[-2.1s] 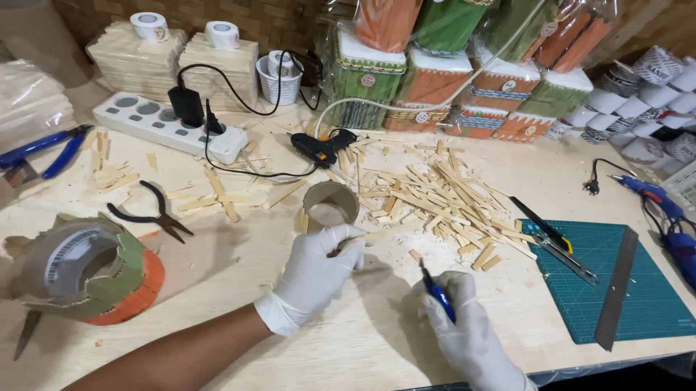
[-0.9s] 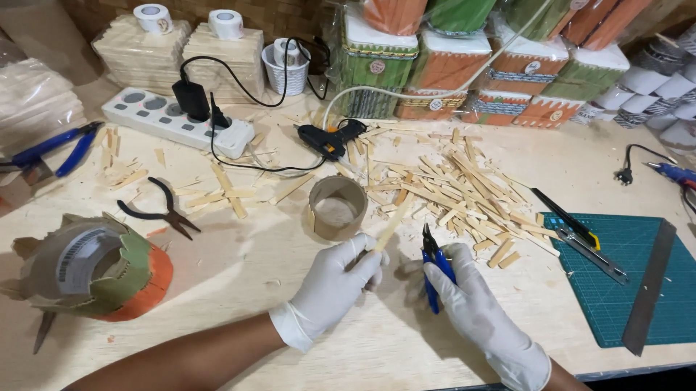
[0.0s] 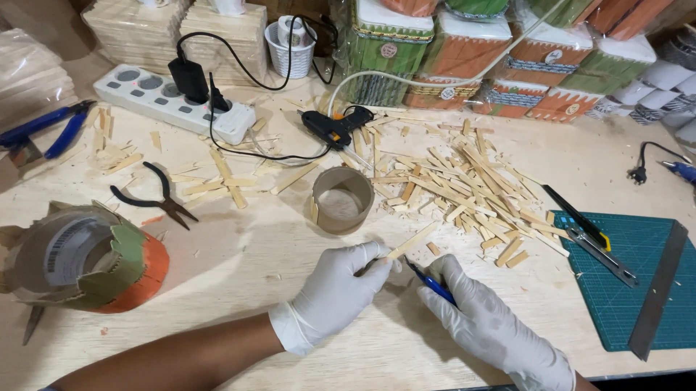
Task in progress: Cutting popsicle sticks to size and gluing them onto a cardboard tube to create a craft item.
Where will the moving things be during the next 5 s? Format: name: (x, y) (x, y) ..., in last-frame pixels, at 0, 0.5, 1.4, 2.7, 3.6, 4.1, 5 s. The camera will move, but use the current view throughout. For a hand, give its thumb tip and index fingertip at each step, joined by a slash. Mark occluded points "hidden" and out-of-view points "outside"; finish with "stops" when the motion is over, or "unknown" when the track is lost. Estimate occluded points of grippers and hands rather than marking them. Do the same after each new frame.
small blue-handled flush cutters: (432, 283) (427, 284) (429, 286) (430, 290) (427, 294) (460, 212) (445, 219)
pointed wooden popsicle stick: (409, 243) (406, 245) (411, 253) (417, 258) (404, 234) (411, 242) (401, 242)
left hand: (385, 263)/(387, 279) (387, 263)/(386, 279) (389, 269)/(401, 277) (392, 274)/(389, 296) (373, 251)/(385, 257) (382, 261)/(379, 283) (385, 259)/(385, 258)
right hand: (424, 290)/(436, 292) (422, 292)/(426, 287) (420, 293)/(418, 301) (407, 289)/(405, 273) (416, 306)/(405, 273) (421, 234)/(432, 234) (412, 236)/(414, 228)

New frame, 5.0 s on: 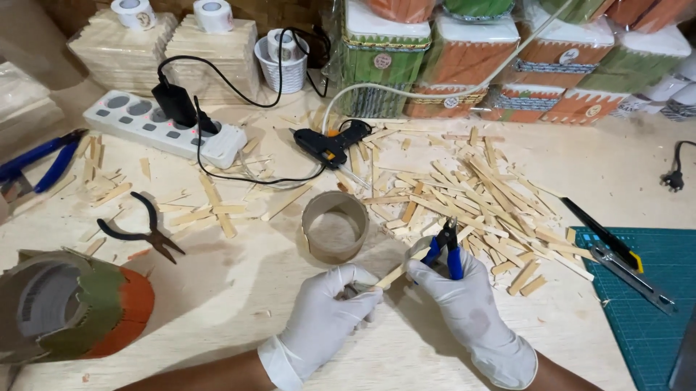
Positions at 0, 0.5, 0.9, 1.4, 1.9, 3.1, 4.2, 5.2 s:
small blue-handled flush cutters: (446, 245) (446, 245) (452, 238) (437, 250) (410, 268) (410, 287) stops
pointed wooden popsicle stick: (398, 273) (401, 276) (389, 282) (376, 258) (352, 241) (384, 252) (386, 256) (385, 258)
left hand: (380, 293)/(380, 292) (385, 298)/(389, 302) (388, 308)/(393, 294) (362, 270)/(367, 262) (354, 274)/(365, 288) (364, 274)/(369, 274) (364, 273)/(375, 271) (364, 272)/(375, 279)
right hand: (410, 265)/(413, 255) (411, 263)/(412, 262) (418, 258)/(421, 260) (404, 274)/(407, 271) (402, 282)/(411, 279) (403, 292)/(414, 286) (401, 295)/(390, 271) (403, 298)/(388, 284)

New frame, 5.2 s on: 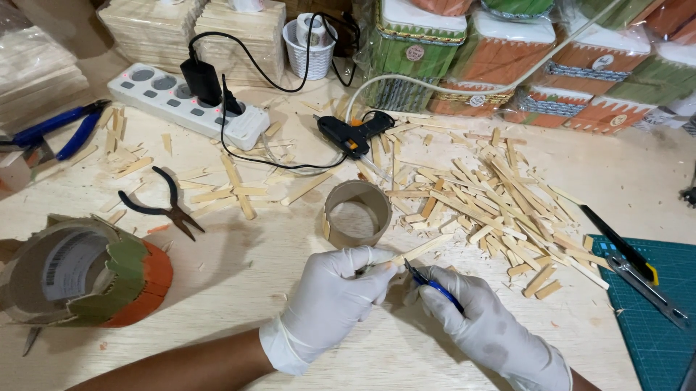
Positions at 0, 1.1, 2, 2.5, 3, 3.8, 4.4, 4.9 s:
pointed wooden popsicle stick: (414, 252) (411, 248) (427, 269) (425, 297) (397, 290) (389, 279) (386, 273) (386, 285)
short popsicle stick offcut: hidden hidden hidden hidden (447, 269) (442, 258) (433, 267) (413, 309)
left hand: (392, 263)/(403, 272) (389, 261)/(392, 273) (401, 282)/(406, 273) (413, 302)/(421, 295) (405, 290)/(405, 288) (396, 287)/(401, 286) (402, 286)/(403, 284) (392, 287)/(374, 302)
right hand: (427, 293)/(410, 279) (422, 288)/(421, 259) (454, 276)/(440, 252) (440, 272)/(427, 285) (460, 269)/(468, 277) (442, 254)/(437, 260) (430, 266)/(428, 267) (411, 318)/(416, 321)

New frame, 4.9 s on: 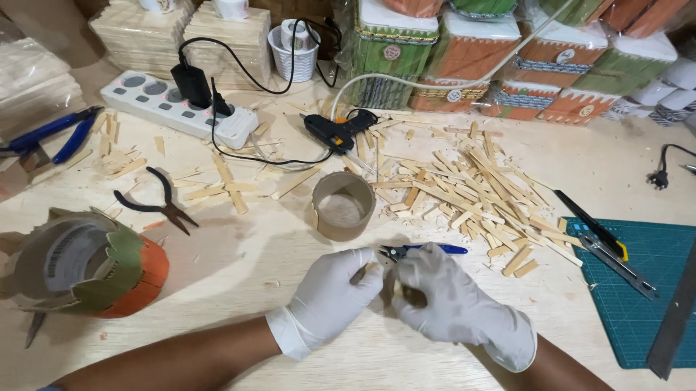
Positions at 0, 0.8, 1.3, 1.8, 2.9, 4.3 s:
pointed wooden popsicle stick: (371, 267) (380, 273) (386, 263) (388, 269) (384, 272) (375, 252)
short popsicle stick offcut: (398, 290) (394, 306) stops
left hand: (377, 269)/(360, 283) (372, 253)/(363, 282) (377, 270)/(377, 270) (380, 275)/(377, 280) (384, 277)/(383, 281) (374, 258)/(380, 264)
right hand: (395, 297)/(400, 301) (393, 271)/(394, 272) (393, 271)/(395, 272) (391, 265)/(401, 277) (394, 271)/(398, 277) (408, 243)/(417, 244)

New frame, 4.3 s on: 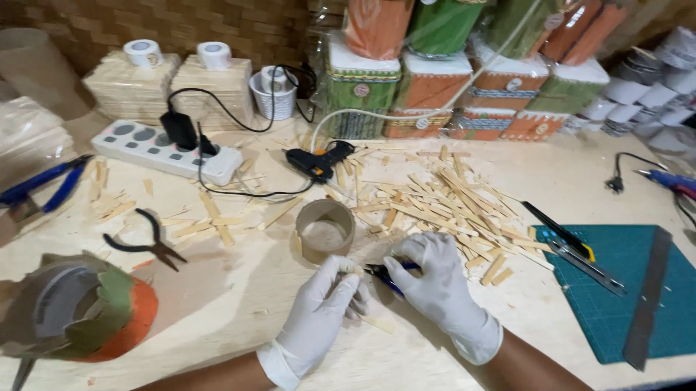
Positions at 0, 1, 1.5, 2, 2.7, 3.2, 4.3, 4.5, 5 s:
pointed wooden popsicle stick: (355, 272) (360, 275) (360, 273) (360, 272) (358, 268) (363, 283) (381, 332) stops
black and yellow utility knife: (559, 230) (559, 230) (564, 230) (562, 225) (454, 271) (432, 297) (423, 347) (425, 351) (429, 339)
silver metal box cutter: (587, 267) (587, 267) (587, 267) (562, 246) (575, 271) stops
left hand: (354, 278)/(360, 283) (357, 280)/(365, 278) (359, 278)/(367, 275) (356, 278)/(363, 276) (355, 274)/(361, 277) (361, 287)/(367, 293) (383, 332)/(380, 353) (386, 339)/(381, 346) (386, 327)/(380, 347)
right hand: (386, 262)/(395, 261) (513, 280)/(510, 279) (585, 249)/(592, 241) (565, 232)/(571, 232) (459, 297)/(440, 291) (443, 318)/(432, 328) (460, 350)/(443, 335) (470, 350)/(450, 342) (470, 335)/(455, 333)

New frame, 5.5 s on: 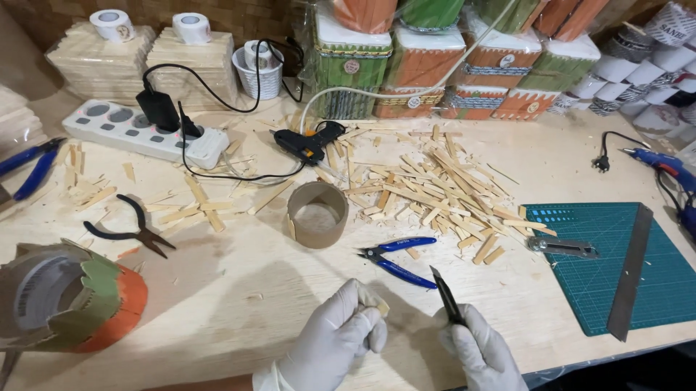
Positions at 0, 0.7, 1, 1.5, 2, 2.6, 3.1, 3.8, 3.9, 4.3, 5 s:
pointed wooden popsicle stick: (381, 307) (370, 296) (365, 289) (360, 262) (355, 249) (358, 256) (357, 252) (357, 257) (353, 262) (362, 266) (364, 259)
black and yellow utility knife: (449, 303) (477, 294) (494, 222) (513, 211) (530, 200) stops
black hot glue gun: (307, 144) (307, 144) (307, 144) (307, 144) (307, 144) (307, 144) (307, 144) (307, 144) (307, 144) (307, 144) (305, 117)
left hand: (373, 313)/(378, 313) (365, 297)/(369, 307) (363, 294)/(360, 299) (356, 266)/(360, 265) (362, 272)/(354, 239) (358, 267)/(362, 255) (359, 272)/(361, 267) (360, 271)/(357, 265) (355, 274)/(353, 272) (358, 282)/(354, 285) (356, 277)/(356, 281)
right hand: (455, 327)/(441, 325) (476, 312)/(454, 311) (506, 255)/(498, 236) (485, 187)/(492, 183) (374, 242)/(380, 250) (372, 266)/(373, 260) (372, 270)/(376, 261) (370, 271)/(377, 266) (369, 243)/(364, 239) (333, 149)/(325, 123) (335, 132)/(303, 103)

